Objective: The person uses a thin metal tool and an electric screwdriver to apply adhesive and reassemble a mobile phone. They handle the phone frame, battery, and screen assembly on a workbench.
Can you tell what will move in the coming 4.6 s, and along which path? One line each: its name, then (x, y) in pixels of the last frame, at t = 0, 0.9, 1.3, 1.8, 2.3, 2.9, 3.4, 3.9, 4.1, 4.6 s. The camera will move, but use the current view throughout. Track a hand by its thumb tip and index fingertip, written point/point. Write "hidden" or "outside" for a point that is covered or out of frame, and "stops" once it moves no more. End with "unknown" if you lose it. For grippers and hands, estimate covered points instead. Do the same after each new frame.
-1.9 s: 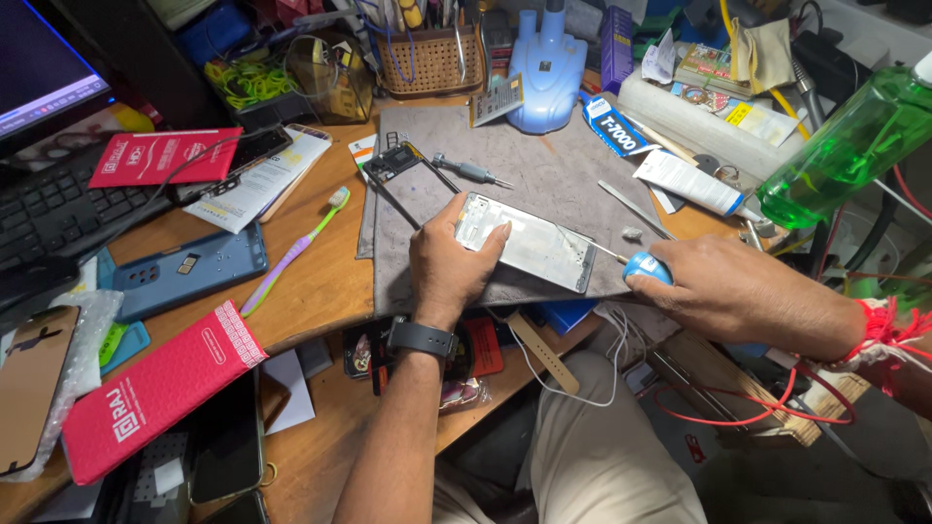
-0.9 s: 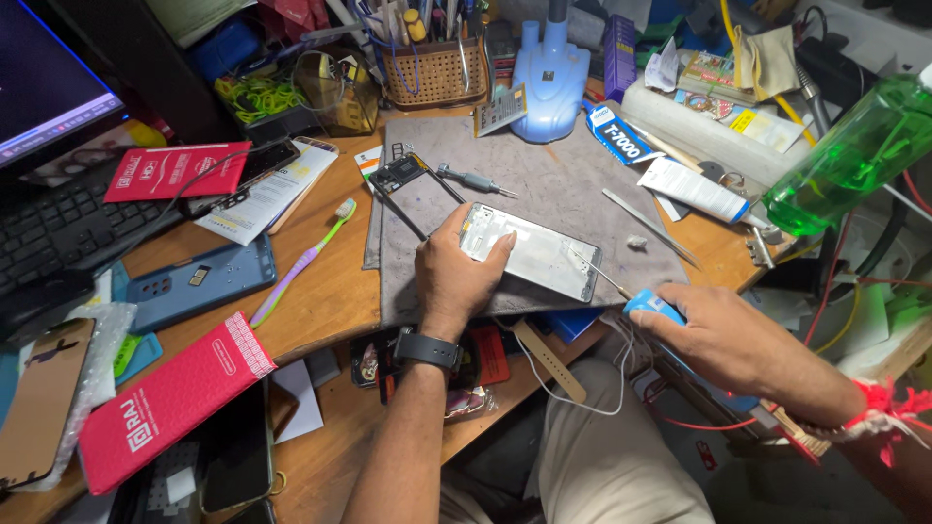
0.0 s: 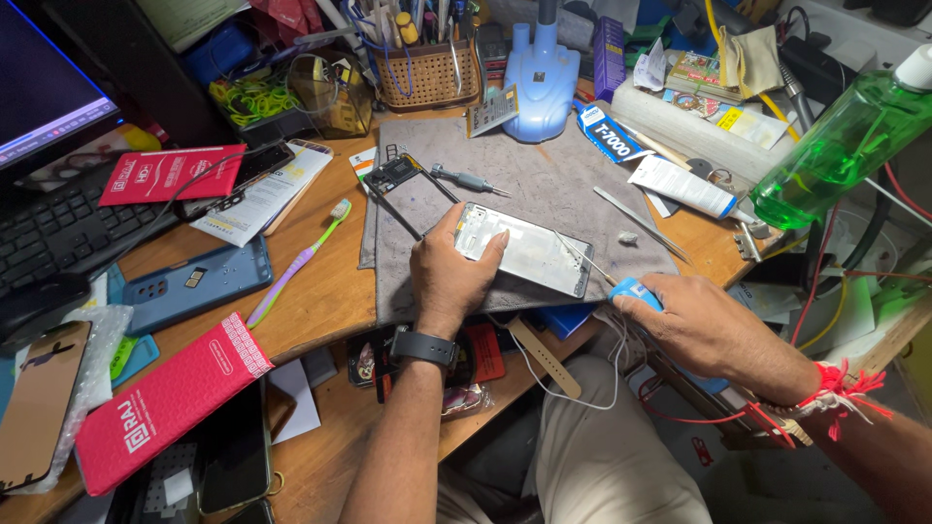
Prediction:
blue electric screwdriver: (655, 316) (649, 313) (648, 314) (648, 313) (644, 308) (640, 305) (639, 307) (637, 306) (636, 306) (630, 303)
right hand: (623, 298)/(640, 309) (613, 296)/(633, 308) (612, 294)/(632, 308) (612, 297)/(636, 310) (611, 295)/(625, 306) (604, 292)/(624, 301) (611, 300)/(630, 308) (607, 309)/(612, 296) (607, 300)/(625, 305) (595, 289)/(617, 303)

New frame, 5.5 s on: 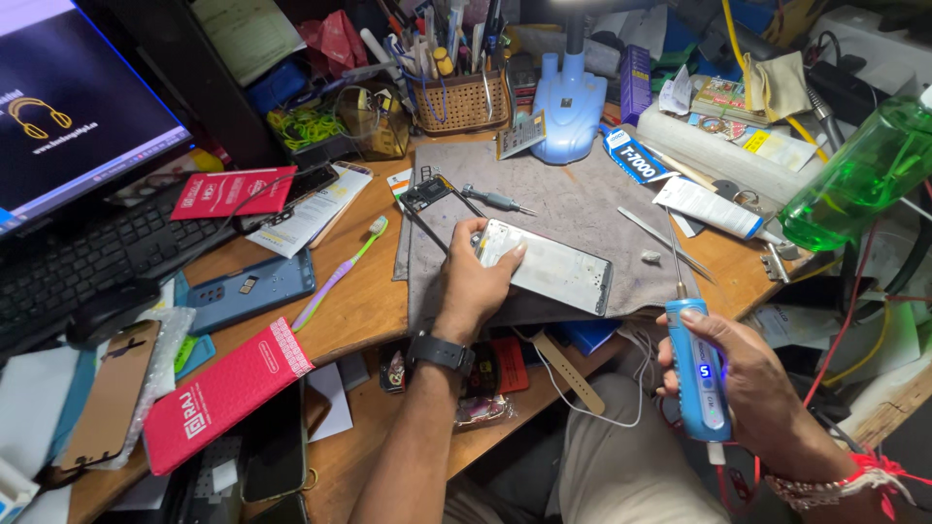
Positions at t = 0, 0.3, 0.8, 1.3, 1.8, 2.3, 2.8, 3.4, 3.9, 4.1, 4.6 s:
silver phone frame with black rim: (543, 266) (534, 301) (562, 386) (573, 387) (552, 361) (527, 325) (519, 323) (511, 314) stops
blue electric screwdriver: (698, 367) (681, 368) (665, 355) (665, 323) (623, 397) (663, 469) (637, 496) (632, 499) (630, 495) (627, 499) (647, 482)
left hand: (519, 248)/(486, 224) (491, 291)/(466, 278) (449, 385)/(508, 378) (487, 374)/(572, 366) (494, 354)/(552, 342) (470, 329)/(537, 321) (453, 328)/(527, 319) (448, 330)/(511, 314) stops
right hand: (697, 317)/(664, 324) (661, 333)/(657, 324) (633, 335)/(628, 310) (630, 319)/(623, 285) (641, 431)/(610, 370) (662, 419)/(617, 425) (619, 483)/(595, 465) (614, 487)/(594, 473) (607, 484)/(590, 475) (608, 487)/(593, 479) (622, 484)/(610, 472)

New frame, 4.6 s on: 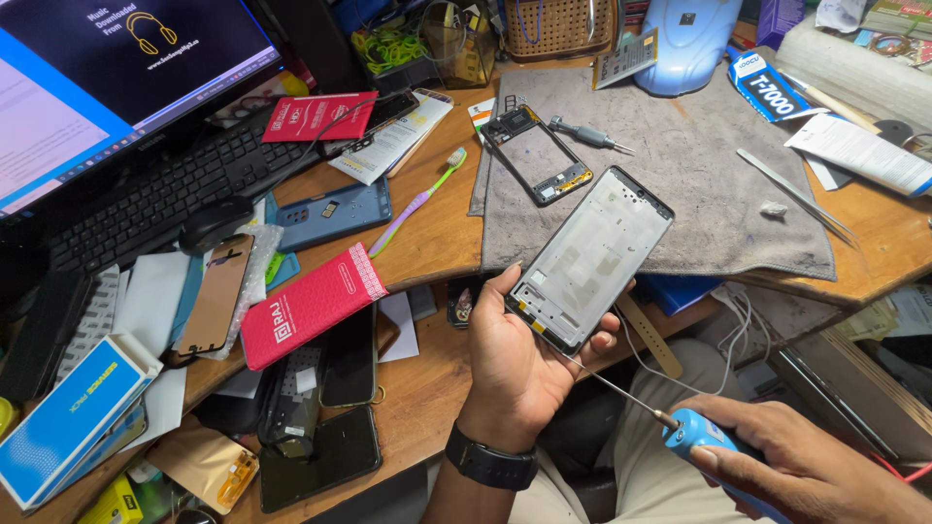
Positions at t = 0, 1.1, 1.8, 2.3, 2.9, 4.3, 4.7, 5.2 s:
silver phone frame with black rim: (590, 259) (589, 265) (598, 265) (605, 268) (615, 273) (623, 278) (621, 278) (614, 270)
blue electric screwdriver: (724, 461) (722, 454) (723, 453) (717, 446) (714, 441) (707, 443) (707, 442) (700, 446)
left hand: (511, 267)/(586, 259) (513, 272)/(584, 262) (521, 272)/(595, 262) (528, 273)/(600, 265) (539, 277)/(616, 271) (515, 278)/(632, 275) (520, 276)/(638, 268) (525, 275)/(635, 262)
right hand: (693, 458)/(680, 442) (689, 452)/(678, 428) (688, 449)/(674, 423) (681, 442)/(663, 420) (680, 435)/(662, 414) (670, 431)/(675, 428) (668, 432)/(666, 422) (666, 441)/(660, 426)

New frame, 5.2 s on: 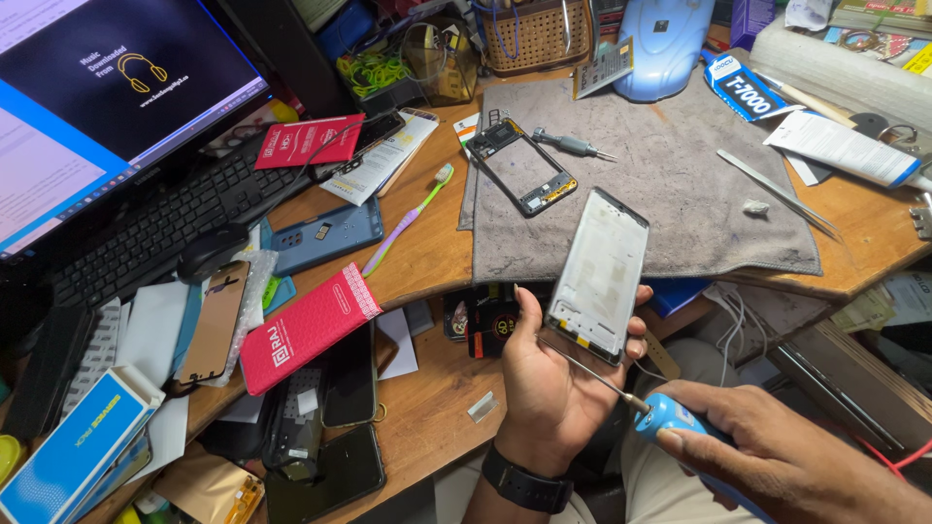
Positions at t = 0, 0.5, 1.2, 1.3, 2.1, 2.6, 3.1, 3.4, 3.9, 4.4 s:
silver phone frame with black rim: (600, 274) (621, 276) (485, 295) (469, 298) (463, 302) (514, 199) (587, 135) stops
blue electric screwdriver: (696, 444) (799, 430) (651, 486) (641, 485) (637, 499) (652, 429) (667, 366) (663, 363) (659, 359) (656, 358)
left hand: (513, 284)/(619, 265) (558, 295)/(620, 245) (403, 328)/(465, 266) (386, 336)/(451, 269) (376, 354)/(446, 273) (429, 243)/(512, 170) (490, 171)/(599, 111) (491, 174)/(604, 115) stops
right hand: (662, 441)/(657, 427) (804, 381)/(752, 363) (631, 492)/(621, 466) (624, 486)/(617, 468) (615, 500)/(610, 488) (618, 386)/(618, 409) (641, 310)/(637, 345) (636, 306)/(631, 340) (636, 304)/(625, 330) (633, 302)/(620, 329)

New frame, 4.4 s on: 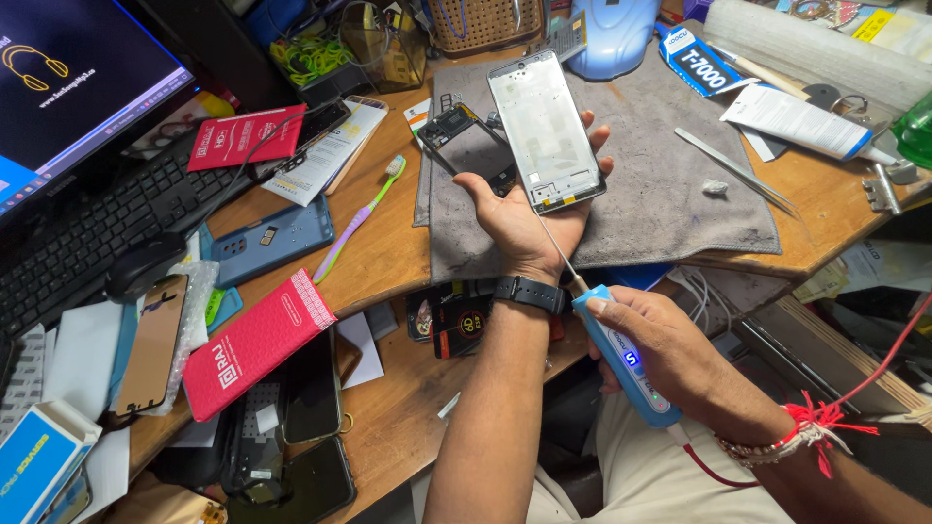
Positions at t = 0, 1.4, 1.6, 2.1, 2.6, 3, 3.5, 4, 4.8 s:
silver phone frame with black rim: (546, 131) (550, 130) (551, 131) (554, 127) (553, 129) (553, 129) (555, 131) (546, 139) (576, 184)
blue electric screwdriver: (626, 357) (622, 347) (622, 346) (623, 352) (620, 347) (620, 347) (616, 344) (689, 350) (809, 126)
left hand: (445, 177)/(554, 107) (448, 176)/(559, 106) (448, 175)/(560, 106) (449, 174)/(562, 104) (449, 173)/(562, 104) (449, 172)/(562, 103) (450, 173)/(562, 104) (477, 163)/(540, 109) (570, 164)/(565, 150)
right hand: (601, 300)/(589, 328) (594, 290)/(588, 325) (591, 290)/(585, 323) (601, 296)/(589, 324) (595, 293)/(581, 321) (596, 295)/(584, 323) (593, 293)/(579, 320) (667, 290)/(651, 318) (754, 159)/(807, 98)

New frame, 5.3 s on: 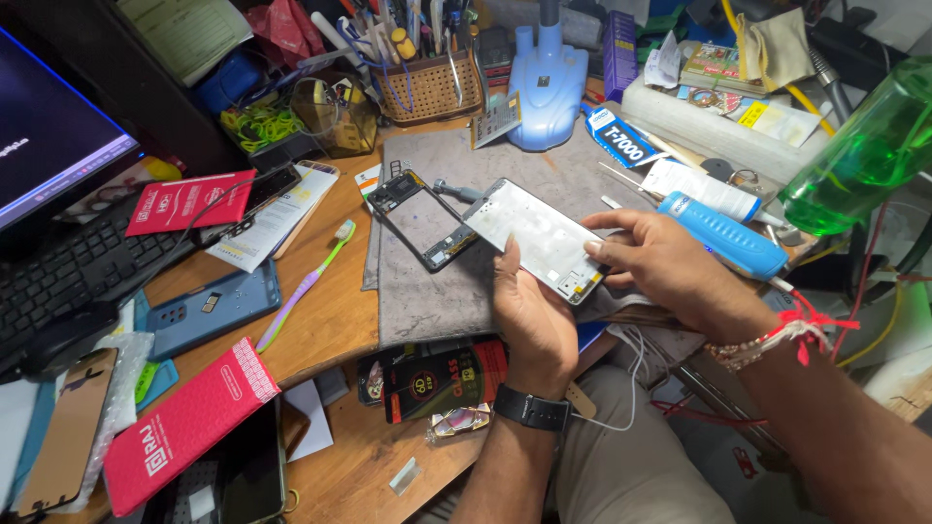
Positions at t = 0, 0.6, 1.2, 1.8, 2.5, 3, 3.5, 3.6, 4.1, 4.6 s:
silver phone frame with black rim: (537, 240) (550, 253) (549, 251) (553, 248) (556, 249) (557, 253) stops
thin metal tool: (612, 204) (612, 204) (635, 213) (717, 136) (659, 231) (629, 233) (633, 233) (645, 237) (642, 253) (635, 260)
left hand: (501, 244)/(529, 211) (536, 251)/(540, 255) (523, 250)/(501, 270) (513, 238)/(490, 218) (563, 254)/(485, 210) (564, 257)/(494, 218) stops
right hand: (588, 248)/(575, 235) (663, 242)/(667, 222) (679, 245)/(687, 241) (704, 185)/(703, 179) (659, 260)/(662, 252) (650, 262)/(653, 257) (650, 256)/(651, 248) (656, 259)/(656, 251) (641, 257)/(644, 250) (629, 250)/(631, 243)

